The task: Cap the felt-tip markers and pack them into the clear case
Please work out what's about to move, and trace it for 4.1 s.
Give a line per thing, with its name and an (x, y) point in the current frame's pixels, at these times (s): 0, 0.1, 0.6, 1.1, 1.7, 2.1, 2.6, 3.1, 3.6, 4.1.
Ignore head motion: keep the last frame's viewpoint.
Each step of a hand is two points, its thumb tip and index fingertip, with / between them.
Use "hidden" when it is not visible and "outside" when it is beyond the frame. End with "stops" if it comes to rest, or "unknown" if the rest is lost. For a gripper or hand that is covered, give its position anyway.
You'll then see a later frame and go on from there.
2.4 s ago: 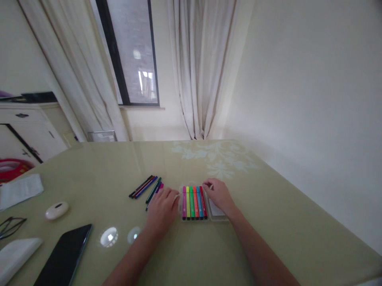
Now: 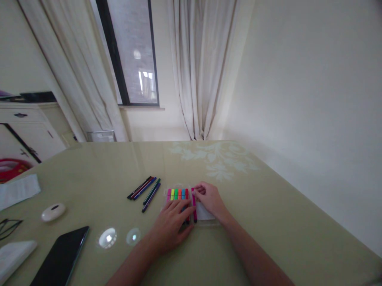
dark purple marker: (152, 197) (152, 197) (152, 197) (158, 192) (186, 195) (200, 202) (198, 204) (190, 198) stops
dark green marker: (152, 191) (152, 191) (152, 191) (152, 191) (152, 191) (152, 191) (152, 191) (156, 184) (181, 186) (196, 191)
left hand: (190, 224)/(197, 209) (190, 224)/(197, 210) (192, 220)/(196, 215) (155, 195)/(152, 198) (181, 198)/(185, 204) (186, 208)/(190, 206) (193, 225)/(204, 217) (161, 195)/(162, 193) (170, 195)/(172, 199) (191, 217)/(192, 204)
right hand: (193, 192)/(193, 191) (194, 193)/(192, 191) (194, 194)/(192, 197) (197, 188)/(195, 191) (188, 186)/(187, 192) (196, 186)/(199, 192) (197, 195)/(195, 195) (197, 190)/(197, 194) (190, 187)/(190, 195) (197, 181)/(192, 179)

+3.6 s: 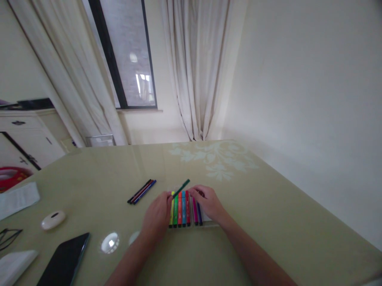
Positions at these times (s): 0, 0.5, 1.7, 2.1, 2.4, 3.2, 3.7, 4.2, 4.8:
clear plastic marker case: (192, 208) (192, 208) (185, 208) stops
dark green marker: (180, 189) (195, 193) (196, 200) (194, 206) (194, 206) (194, 200) (193, 202) stops
left hand: (171, 197)/(172, 202) (192, 219)/(193, 205) (192, 226)/(194, 210) (192, 227)/(197, 210) (192, 227)/(198, 213) (193, 227)/(201, 218) (194, 226)/(202, 218) (194, 225)/(201, 219) (169, 199)/(171, 197)
right hand: (190, 189)/(190, 197) (197, 182)/(192, 181) (196, 190)/(196, 183) (194, 196)/(193, 190) (195, 197)/(194, 188) (194, 196)/(192, 187) (195, 196)/(191, 195) (194, 198)/(191, 197) (195, 195)/(194, 199)

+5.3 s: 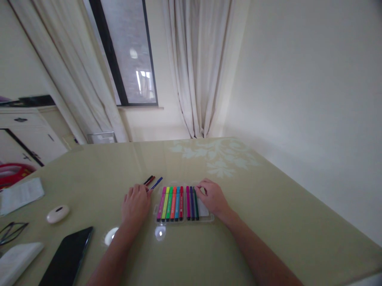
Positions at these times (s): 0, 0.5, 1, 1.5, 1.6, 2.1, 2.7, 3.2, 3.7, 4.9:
dark blue marker: (155, 185) (188, 195) (199, 197) (199, 199) (199, 200) (199, 200) (197, 194) stops
brown marker: (150, 181) (150, 181) (150, 181) (150, 181) (150, 181) (150, 181) (151, 185) (186, 189) (192, 189) (201, 194)
left hand: (150, 189)/(148, 191) (186, 204)/(187, 201) (197, 224)/(205, 212) (197, 223)/(206, 214) (196, 222)/(207, 215) (195, 218)/(202, 210) (146, 189)/(145, 193) (178, 197)/(181, 196) (189, 210)/(196, 200) (193, 219)/(194, 201)
right hand: (196, 187)/(195, 193) (193, 183)/(193, 194) (199, 189)/(201, 197) (198, 192)/(194, 190) (199, 192)/(195, 191) (200, 192)/(199, 193) (199, 187)/(199, 190) (189, 186)/(188, 196) (191, 187)/(188, 190) (201, 189)/(196, 178)

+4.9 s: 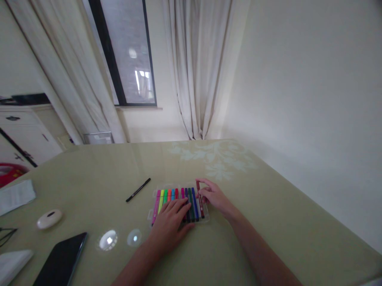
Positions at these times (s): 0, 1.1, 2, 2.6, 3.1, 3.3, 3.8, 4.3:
left hand: (191, 223)/(192, 205) (191, 222)/(202, 211) (188, 227)/(209, 213) (185, 227)/(205, 213) stops
right hand: (200, 192)/(195, 181) (198, 194)/(195, 188) (199, 191)/(195, 182) (197, 191)/(195, 186) (199, 192)/(197, 191) (199, 190)/(198, 191) (204, 183)/(202, 193) (217, 194)/(224, 208)

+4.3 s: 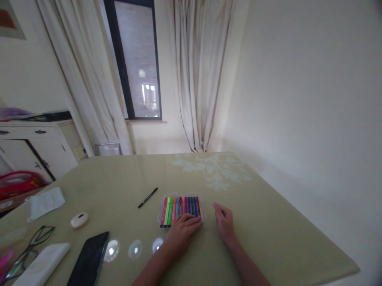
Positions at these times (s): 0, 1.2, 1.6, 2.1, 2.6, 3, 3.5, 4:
black marker: (148, 198) (149, 198) (150, 196) (199, 211) (203, 208) stops
left hand: (195, 229)/(205, 222) (143, 204)/(144, 201) (145, 203)/(145, 202) (195, 220)/(198, 217) (203, 228)/(207, 220) stops
right hand: (215, 203)/(221, 216) (218, 218)/(228, 233) (216, 219)/(225, 234) (205, 200)/(204, 209) (203, 204)/(203, 199) (202, 203)/(199, 206) stops

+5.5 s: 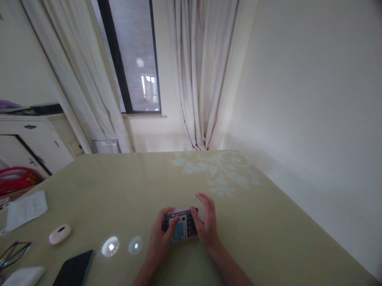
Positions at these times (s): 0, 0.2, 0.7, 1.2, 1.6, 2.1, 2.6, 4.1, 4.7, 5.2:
clear plastic marker case: (182, 225) (182, 225) (182, 227) (183, 228) (183, 227) (188, 214) (187, 193) (224, 188) (245, 189) (246, 188)
left hand: (176, 216)/(174, 211) (175, 216)/(174, 213) (175, 217)/(174, 215) (179, 218)/(175, 215) (179, 217)/(175, 217) (180, 212)/(174, 199) (183, 190)/(178, 182) (179, 189)/(175, 197) (179, 188)/(171, 198) (178, 188)/(172, 197)
right hand: (193, 207)/(194, 197) (190, 206)/(188, 204) (189, 208)/(188, 208) (189, 207)/(188, 208) (188, 207)/(187, 208) (196, 199)/(195, 200) (196, 183)/(194, 184) (229, 184)/(232, 182) (251, 195)/(246, 191) (244, 195)/(245, 190)

